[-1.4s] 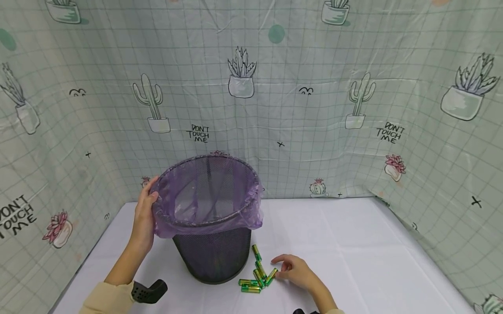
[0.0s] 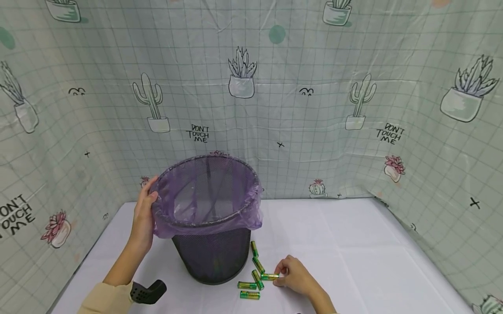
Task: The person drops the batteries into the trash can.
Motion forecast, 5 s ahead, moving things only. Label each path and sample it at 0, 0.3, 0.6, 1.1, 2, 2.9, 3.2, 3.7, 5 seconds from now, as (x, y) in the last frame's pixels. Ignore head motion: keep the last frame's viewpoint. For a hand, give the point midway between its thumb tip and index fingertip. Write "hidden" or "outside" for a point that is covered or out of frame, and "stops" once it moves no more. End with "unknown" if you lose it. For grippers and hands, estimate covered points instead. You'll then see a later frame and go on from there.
green and gold battery pack: (270, 277) (269, 277) (269, 276) (271, 267) (270, 229) (239, 205) (221, 208) (211, 210) hidden
right hand: (275, 277) (275, 277) (274, 275) (276, 265) (277, 230) (248, 203) (228, 206) (216, 210) (246, 216)

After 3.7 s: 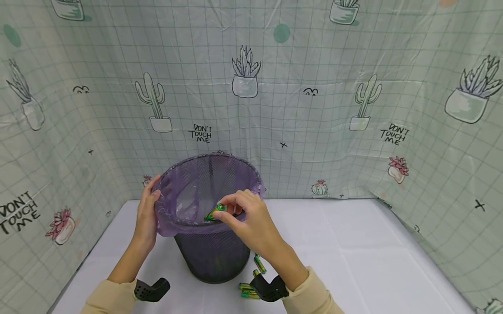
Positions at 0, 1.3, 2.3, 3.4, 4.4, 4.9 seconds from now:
right hand: (220, 212) (250, 218) (271, 238) (269, 250) (263, 261) (264, 265)

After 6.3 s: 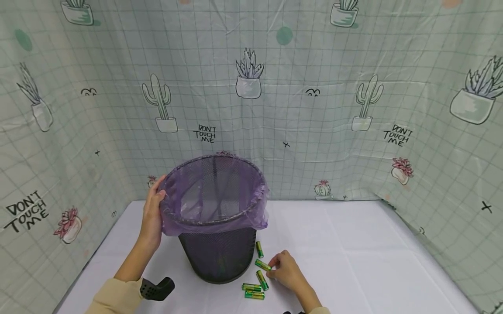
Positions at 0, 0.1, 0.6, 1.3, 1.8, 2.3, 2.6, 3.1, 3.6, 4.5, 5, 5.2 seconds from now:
green and gold battery pack: (263, 265) (263, 265) (264, 264) (267, 246) (270, 221) (261, 201) (255, 196) (252, 199) hidden hidden hidden hidden
right hand: (270, 268) (270, 268) (270, 264) (273, 242) (277, 217) (269, 197) (261, 192) (255, 195) (258, 199) (266, 238) (269, 260) (270, 267)

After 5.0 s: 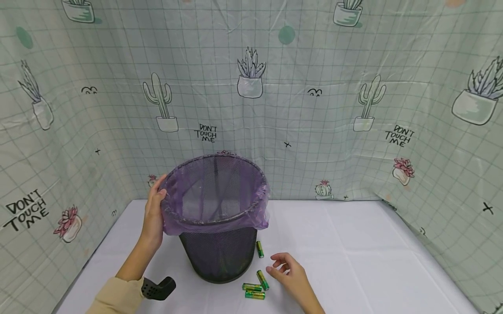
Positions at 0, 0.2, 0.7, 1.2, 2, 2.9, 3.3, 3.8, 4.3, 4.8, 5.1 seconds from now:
green and gold battery pack: (263, 280) (263, 280) (263, 280) (263, 280) (264, 279) (262, 278) (259, 283) (261, 283) (264, 269) (264, 239) (253, 223)
right hand: (270, 260) (271, 268) (270, 276) (266, 282) (267, 282) (269, 278) (268, 281) (267, 286) (270, 270) (270, 237) (259, 221)

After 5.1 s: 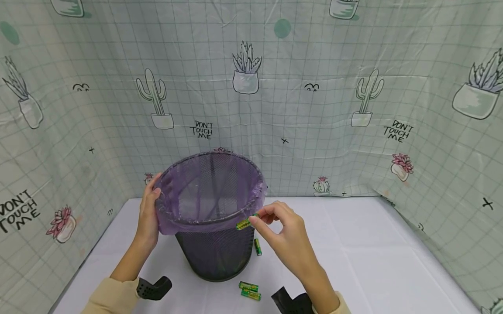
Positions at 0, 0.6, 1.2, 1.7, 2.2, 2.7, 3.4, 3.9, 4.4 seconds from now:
green and gold battery pack: (248, 222) (222, 207) (201, 215) hidden hidden hidden hidden hidden hidden
right hand: (256, 219) (228, 204) (203, 215) (212, 210) (252, 219) (256, 245) (258, 276) (259, 293) (260, 295)

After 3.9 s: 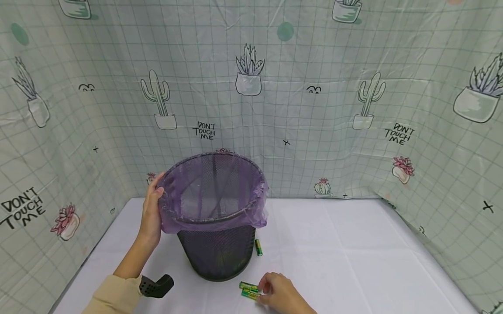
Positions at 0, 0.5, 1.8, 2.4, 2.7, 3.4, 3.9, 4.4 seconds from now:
green and gold battery pack: (251, 294) (251, 295) (252, 290) (251, 261) (253, 246) (235, 222) (222, 209) hidden
right hand: (259, 293) (260, 296) (259, 285) (259, 256) (260, 241) (243, 217) (224, 206) (204, 215)

